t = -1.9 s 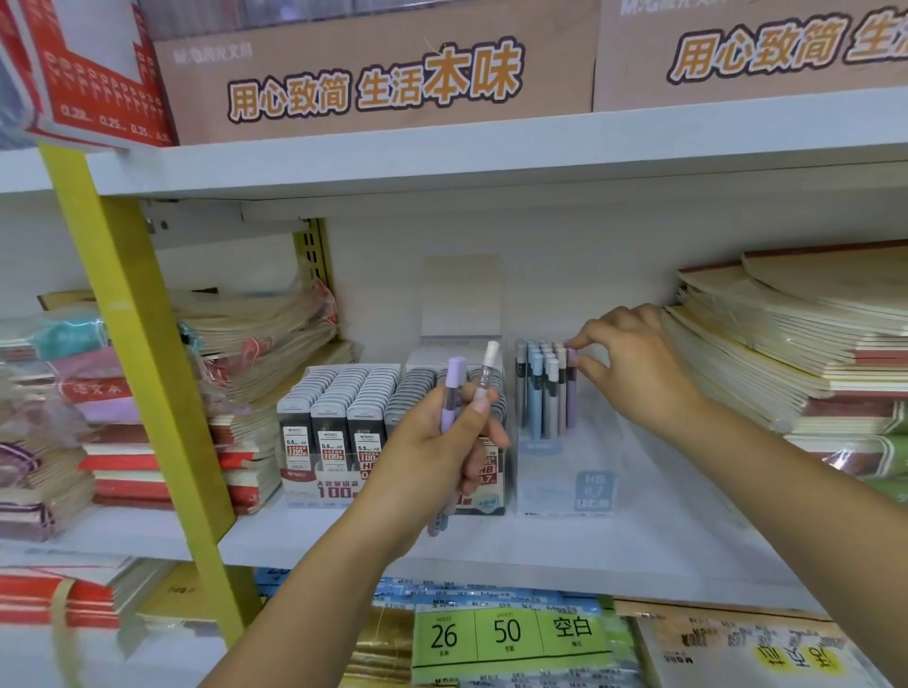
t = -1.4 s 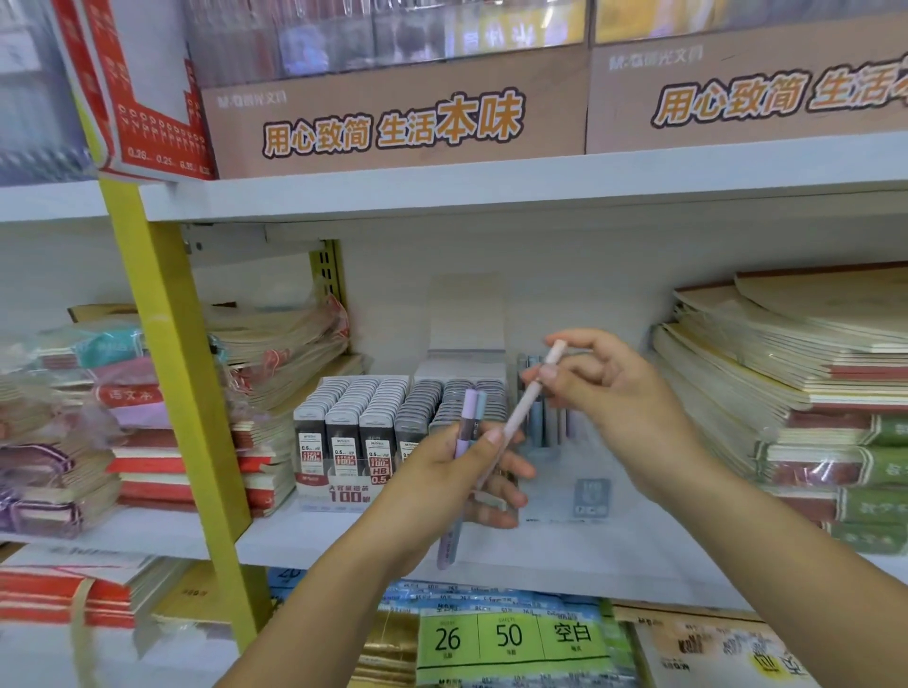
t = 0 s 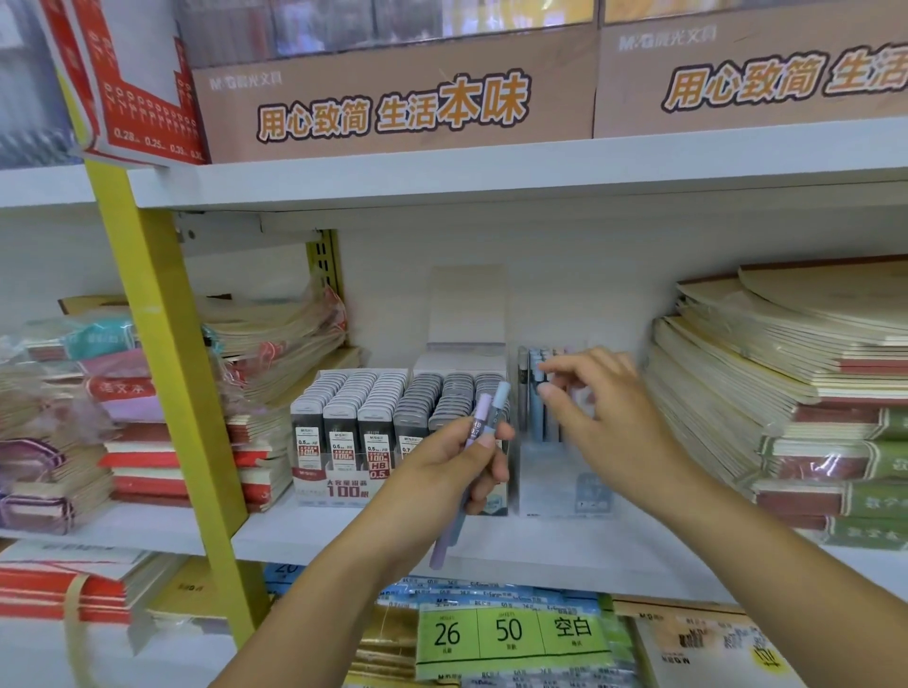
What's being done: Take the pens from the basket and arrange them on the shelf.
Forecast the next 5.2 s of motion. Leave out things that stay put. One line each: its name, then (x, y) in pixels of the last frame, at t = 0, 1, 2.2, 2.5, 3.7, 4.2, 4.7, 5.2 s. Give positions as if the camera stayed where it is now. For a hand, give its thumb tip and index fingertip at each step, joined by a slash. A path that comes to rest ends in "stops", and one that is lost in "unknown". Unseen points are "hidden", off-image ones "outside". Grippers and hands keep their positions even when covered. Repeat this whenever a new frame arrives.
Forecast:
light blue pen: (478, 454) (548, 399) (542, 405) (542, 405) hidden hidden hidden hidden
purple pen: (463, 475) (454, 430) (592, 369) (584, 385) hidden hidden hidden hidden
left hand: (490, 435)/(518, 440) (466, 433)/(478, 450) (535, 462)/(535, 419) (525, 474)/(523, 438) outside outside outside outside
right hand: (542, 385)/(535, 364) (540, 380)/(546, 371) (587, 351)/(590, 328) (580, 366)/(586, 348) outside outside outside outside

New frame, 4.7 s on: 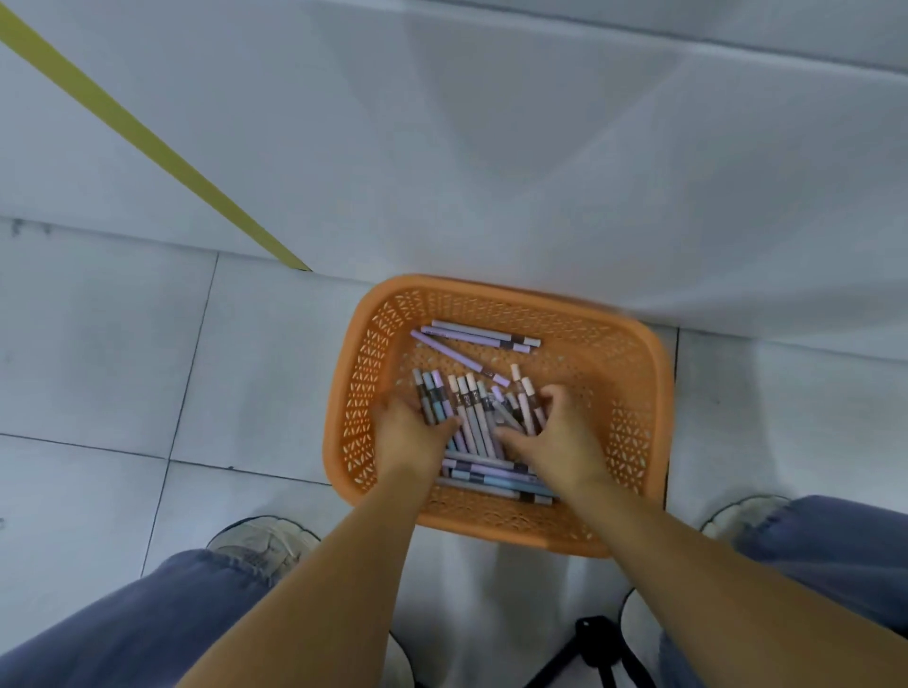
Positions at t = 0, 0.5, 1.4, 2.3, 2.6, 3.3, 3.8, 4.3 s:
bunch of pastel pens: (468, 411) (464, 412) (663, 372) hidden hidden hidden hidden hidden
left hand: (455, 416)/(422, 405) (450, 421)/(431, 410) (498, 262)/(518, 315) unknown
right hand: (499, 429)/(534, 396) (507, 423)/(522, 397) (615, 216)/(572, 210) unknown

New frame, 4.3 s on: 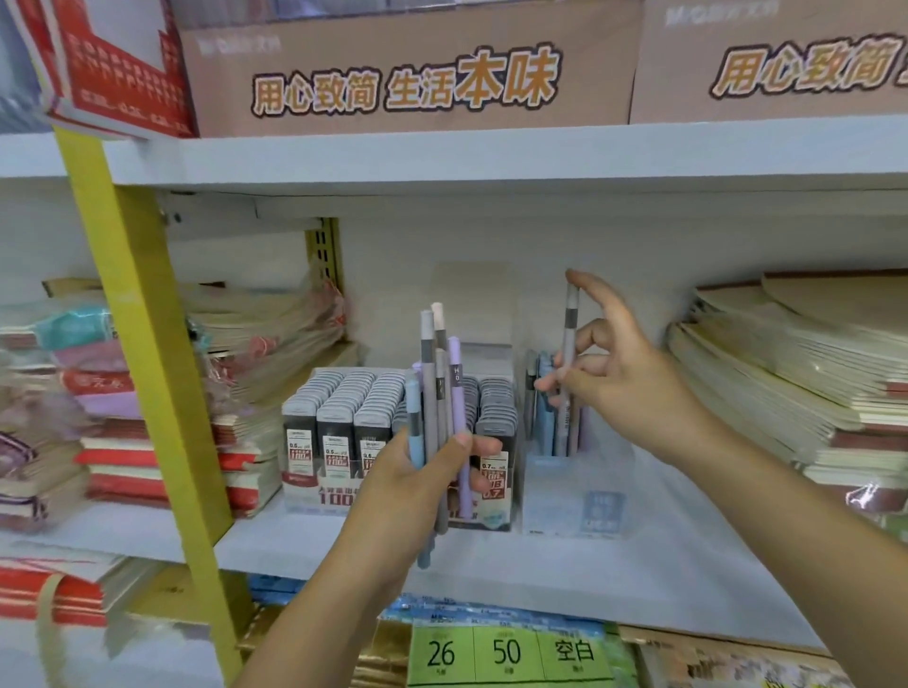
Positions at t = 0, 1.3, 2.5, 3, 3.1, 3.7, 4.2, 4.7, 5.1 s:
bunch of pastel pens: (438, 418) (429, 425) (467, 436) (477, 444) (484, 448) (478, 448) (474, 446) (507, 469) (438, 445)
purple pen: (460, 424) (450, 427) (591, 406) (585, 409) hidden hidden hidden hidden hidden
pale pink pen: (443, 386) (434, 393) (486, 414) (504, 422) (518, 418) (582, 410) (581, 415) stops
gray pen: (428, 394) (420, 400) (465, 414) (479, 422) (491, 421) (481, 423) (476, 421) (521, 432) (588, 392)
light blue pen: (417, 447) (407, 451) (448, 462) (453, 469) (460, 472) (463, 472) (457, 474) (495, 481) (432, 465)
left hand: (458, 426)/(482, 438) (449, 431)/(459, 430) (494, 452)/(500, 500) (507, 466)/(510, 503) (520, 467)/(523, 511) (503, 468)/(504, 487) (500, 465)/(503, 481) (550, 489)/(551, 502) (492, 463)/(490, 464)
right hand: (558, 364)/(568, 269) (526, 365)/(533, 363) (590, 379)/(588, 365) (583, 374)/(580, 347) (545, 377)/(538, 348) (578, 391)/(574, 371) (572, 401)/(583, 378) (526, 396)/(518, 380) (624, 356)/(617, 337)

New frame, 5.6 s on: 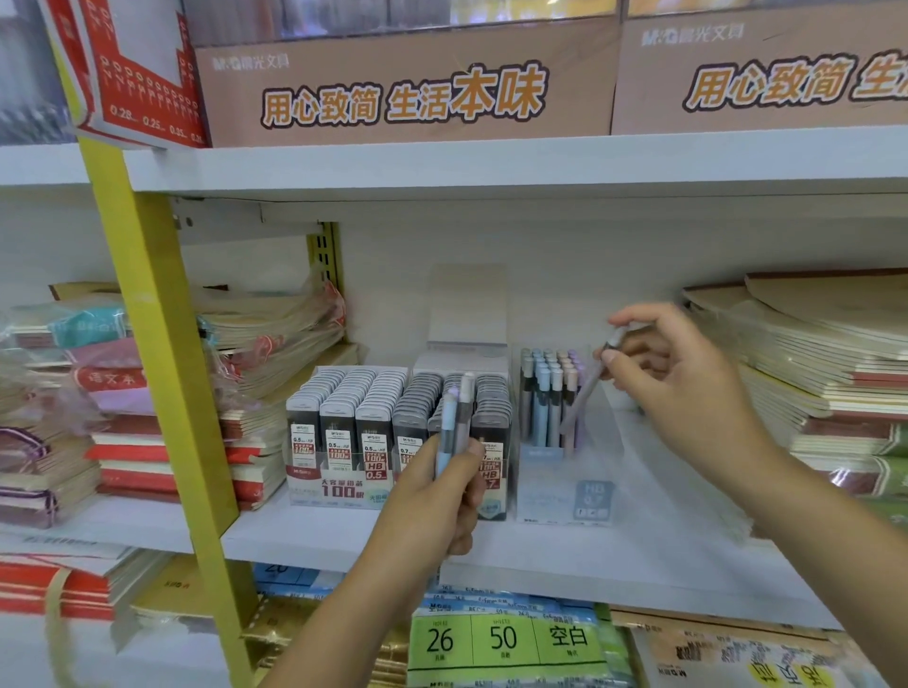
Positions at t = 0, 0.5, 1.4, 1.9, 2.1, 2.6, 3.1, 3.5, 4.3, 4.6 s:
bunch of pastel pens: (454, 437) (462, 438) (434, 435) (456, 442) (463, 453) (468, 449) (470, 451) (489, 456) (433, 447) (441, 452)
gray pen: (592, 382) (570, 404) (523, 399) hidden hidden hidden hidden hidden hidden hidden
pale pink pen: (463, 423) (476, 425) (455, 421) (486, 425) (543, 396) (590, 406) (580, 413) hidden hidden hidden
gray pen: hidden hidden hidden hidden hidden (489, 428) (493, 430) (520, 437) (531, 396) (524, 397)
purple pen: hidden hidden hidden (440, 435) (467, 431) (473, 439) (477, 444) (500, 447) (443, 436) (450, 454)
gray pen: hidden hidden hidden hidden hidden hidden (466, 444) (488, 444) (452, 442) (439, 441)
light blue pen: (444, 454) (450, 460) (424, 456) (451, 456) (457, 464) (453, 467) (456, 474) (472, 473) (424, 469) (425, 469)
left hand: (477, 444)/(480, 467) (483, 447)/(486, 468) (455, 440)/(459, 463) (489, 450)/(496, 444) (499, 444)/(503, 445) (484, 445)/(508, 454) (489, 452)/(511, 462) (513, 452)/(537, 463) (458, 448)/(466, 471) (461, 439)/(490, 446)
right hand: (601, 354)/(606, 326) (566, 392)/(564, 361) (521, 383)/(517, 354) (499, 392)/(489, 364) (567, 347)/(569, 329) (591, 382)/(591, 372) (571, 396)/(582, 368) (526, 402)/(515, 372) (519, 382)/(528, 357) (520, 392)/(533, 375)

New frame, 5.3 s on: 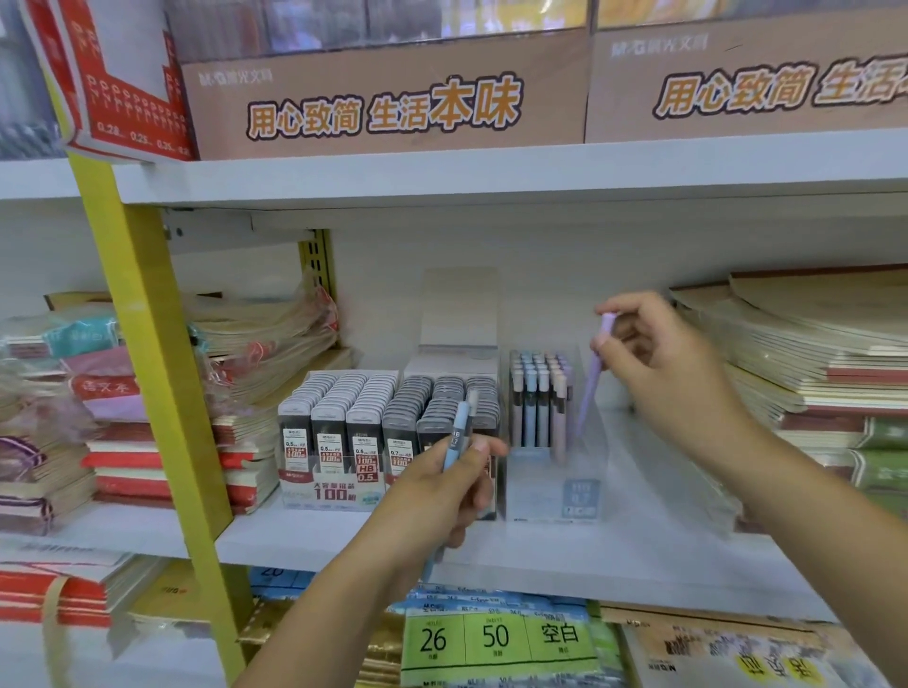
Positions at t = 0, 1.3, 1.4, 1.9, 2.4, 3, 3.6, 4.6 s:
bunch of pastel pens: (451, 461) (476, 466) (478, 471) hidden hidden hidden hidden hidden
gray pen: hidden (493, 435) (497, 435) (556, 403) (547, 406) hidden hidden hidden
light blue pen: (448, 468) (472, 481) (474, 482) (437, 471) (440, 472) (502, 442) (540, 413) hidden
left hand: (480, 439)/(506, 453) (507, 452)/(538, 468) (513, 452)/(544, 471) (467, 457)/(477, 471) (462, 460)/(483, 473) (520, 462)/(525, 465) (514, 473)/(482, 398) outside
right hand: (597, 335)/(594, 316) (504, 407)/(494, 366) (495, 418)/(482, 385) (557, 377)/(550, 354) (540, 391)/(545, 366) (522, 392)/(513, 390) (538, 393)/(534, 382) outside

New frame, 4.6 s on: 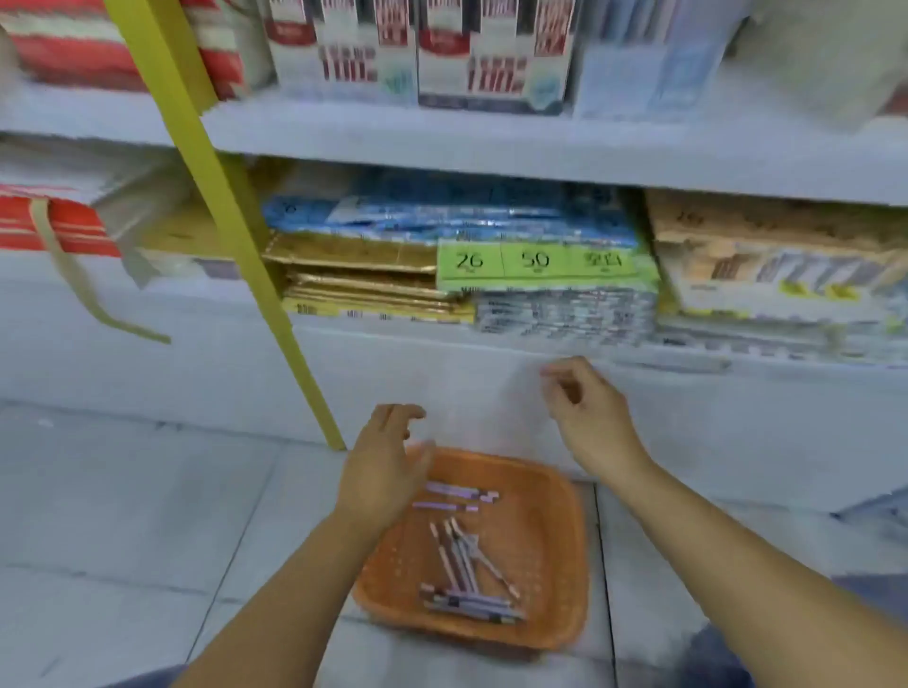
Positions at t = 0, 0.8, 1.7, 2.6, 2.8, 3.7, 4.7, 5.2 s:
bunch of pale pens: (454, 556) (454, 556) (438, 538) (439, 573) (447, 594) (414, 503) (386, 231) (398, 236)
bunch of blue and pink pens: (472, 604) (463, 595) (469, 556) (490, 541) (491, 544) (477, 491) (465, 216) (433, 254)
purple pen: hidden (469, 600) (484, 538) (495, 533) (497, 537) (486, 472) (528, 192) (487, 217)
left hand: (429, 442)/(423, 412) (433, 594)/(424, 582) (446, 542)/(432, 544) (447, 604)/(446, 597) (447, 630)/(448, 621) (432, 494)/(431, 496) (404, 183)/(434, 208) (470, 185)/(460, 200)
right hand: (546, 379)/(536, 373) (470, 619)/(480, 578) (474, 569)/(492, 555) (495, 561)/(498, 553) (495, 564)/(499, 556) (478, 499)/(471, 500) (516, 233)/(515, 269) (503, 239)/(478, 277)

